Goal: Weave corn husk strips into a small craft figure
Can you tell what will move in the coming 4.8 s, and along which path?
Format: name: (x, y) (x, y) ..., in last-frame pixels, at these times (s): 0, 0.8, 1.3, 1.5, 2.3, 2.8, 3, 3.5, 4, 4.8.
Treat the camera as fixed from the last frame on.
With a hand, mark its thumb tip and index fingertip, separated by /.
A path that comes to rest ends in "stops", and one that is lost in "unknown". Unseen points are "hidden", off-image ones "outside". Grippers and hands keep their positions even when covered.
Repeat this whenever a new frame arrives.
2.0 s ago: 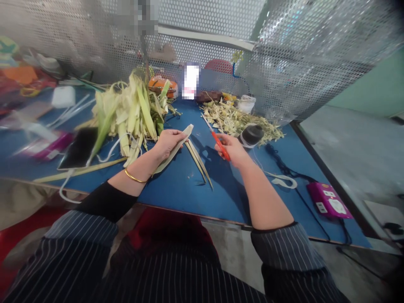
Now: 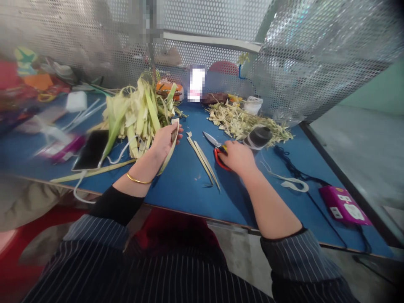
pale green corn husk: (171, 147) (179, 148) (192, 157) (197, 153) (197, 153) (197, 154) (198, 154) (197, 155) (194, 152) (193, 150)
red and yellow handled scissors: (218, 150) (230, 155) stops
left hand: (178, 123)/(181, 127) (189, 128)/(187, 132) (199, 135)/(198, 138) (202, 137)/(199, 140) (201, 139)/(200, 142) stops
right hand: (221, 152)/(226, 148) (217, 116)/(219, 114) (193, 142)/(197, 145) (202, 138)/(203, 142) (198, 141)/(202, 145) (198, 140)/(201, 146) (198, 141)/(201, 146) (198, 141)/(200, 147) (199, 142)/(201, 143) (202, 139)/(205, 143)

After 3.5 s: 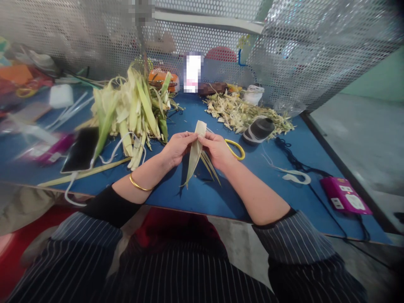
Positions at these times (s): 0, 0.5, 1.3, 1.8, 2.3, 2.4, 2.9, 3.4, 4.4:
pale green corn husk: (196, 151) (192, 148) (191, 145) (196, 140) (200, 140) (200, 135) (200, 134) (201, 134) (196, 134)
right hand: (197, 136)/(199, 142) (198, 137)/(200, 138) (201, 133)/(204, 138) (203, 130)/(202, 133) (203, 130)/(204, 133) (203, 130)/(205, 132) (207, 128)/(208, 127) (212, 125)/(214, 123) (203, 131)/(203, 136)

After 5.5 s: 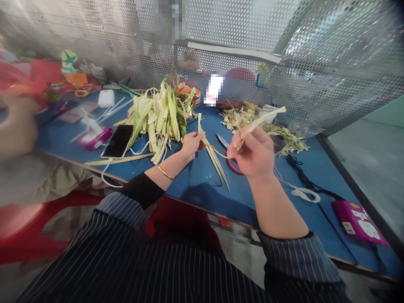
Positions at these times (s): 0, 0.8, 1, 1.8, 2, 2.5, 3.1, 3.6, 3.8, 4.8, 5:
pale green corn husk: (200, 135) (208, 136) (205, 136) (207, 136) (207, 139) (212, 140) (214, 135) (223, 148) (224, 145) (209, 131) (211, 130)
left hand: (205, 132)/(205, 137) (219, 137)/(216, 142) (214, 136)/(215, 141) (212, 132)/(215, 139) (210, 134)/(215, 137) (213, 134)/(222, 133) (207, 129)/(209, 134) (223, 145)/(227, 136) (220, 147)/(219, 155) (214, 133)/(220, 135) (214, 135)/(220, 135)
right hand: (248, 133)/(244, 139) (216, 141)/(219, 148) (210, 145)/(213, 150) (223, 134)/(219, 143) (211, 145)/(215, 149) (209, 145)/(209, 147) (227, 140)/(225, 147) (228, 148)/(228, 153) (229, 146)/(230, 150) (213, 145)/(213, 150) (212, 145)/(214, 150)

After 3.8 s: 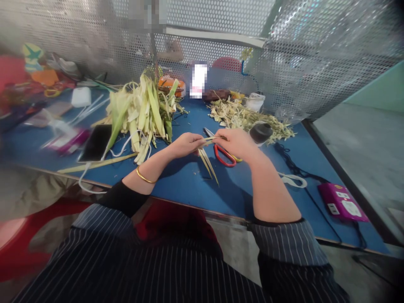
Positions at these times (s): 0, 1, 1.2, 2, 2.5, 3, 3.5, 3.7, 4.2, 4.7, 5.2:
pale green corn husk: (210, 139) (193, 124) (194, 123) (197, 121) (194, 120) (193, 121) (190, 120) (188, 120) (190, 123) (194, 120) (192, 119)
left hand: (206, 141)/(206, 150) (198, 127)/(205, 128) (199, 128)/(205, 128) (204, 131)/(200, 135) (198, 125)/(195, 131) (201, 130)/(199, 133) (202, 130)/(204, 130) (199, 128)/(200, 130) (195, 126)/(199, 131) (199, 128)/(203, 132) (199, 126)/(201, 131)
right hand: (215, 139)/(216, 143) (197, 140)/(199, 144) (197, 140)/(199, 145) (201, 137)/(203, 141) (205, 134)/(203, 135) (202, 137)/(198, 140) (202, 137)/(200, 144) (198, 138)/(196, 143) (195, 141)/(195, 150) (196, 136)/(197, 147) (194, 139)/(197, 148)

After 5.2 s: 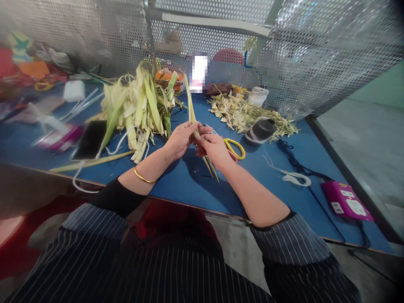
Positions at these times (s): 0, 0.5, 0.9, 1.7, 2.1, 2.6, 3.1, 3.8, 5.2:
pale green corn husk: (192, 114) (175, 108) (179, 110) (198, 122) (204, 127) (208, 130) (204, 133) (207, 134) (213, 128)
pair of thin husk strips: (211, 167) (211, 167) (195, 147) (207, 125) (213, 127) (214, 131) (209, 132) (211, 132) hidden
left hand: (199, 122)/(201, 127) (183, 114)/(188, 117) (186, 117)/(190, 124) (203, 134)/(205, 137) (207, 137)/(211, 140) (209, 142)/(212, 145) (203, 140)/(210, 140) (204, 125)/(208, 144) (209, 134)/(214, 130)
right hand: (194, 135)/(197, 145) (204, 142)/(209, 143) (203, 148)/(205, 150) (217, 123)/(217, 122) (209, 129)/(214, 135) (208, 130)/(212, 134) (200, 138)/(206, 141) (202, 134)/(207, 136) (210, 125)/(212, 128)

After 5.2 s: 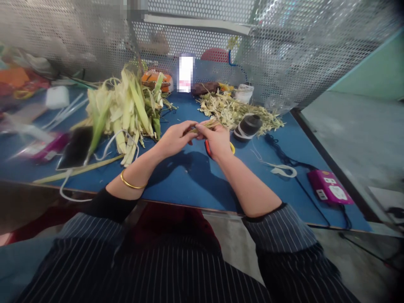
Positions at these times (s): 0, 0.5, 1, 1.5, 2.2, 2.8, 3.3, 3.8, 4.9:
pale green corn husk: (199, 127) (199, 128) (199, 127) (182, 133) (185, 141) (171, 141) (176, 147) stops
left hand: (196, 133)/(201, 129) (197, 127)/(194, 141) (199, 130)/(197, 138) (192, 119)/(194, 125) (186, 119)/(189, 120) (175, 119)/(174, 120) (187, 128)/(185, 129) (189, 130)/(188, 131) (189, 130)/(189, 131)
right hand: (197, 124)/(199, 127) (197, 126)/(200, 127) (199, 124)/(202, 126) (212, 110)/(204, 119) (181, 135)/(180, 141) (189, 138)/(199, 143) (243, 122)/(251, 121) (261, 145)/(265, 145) unknown

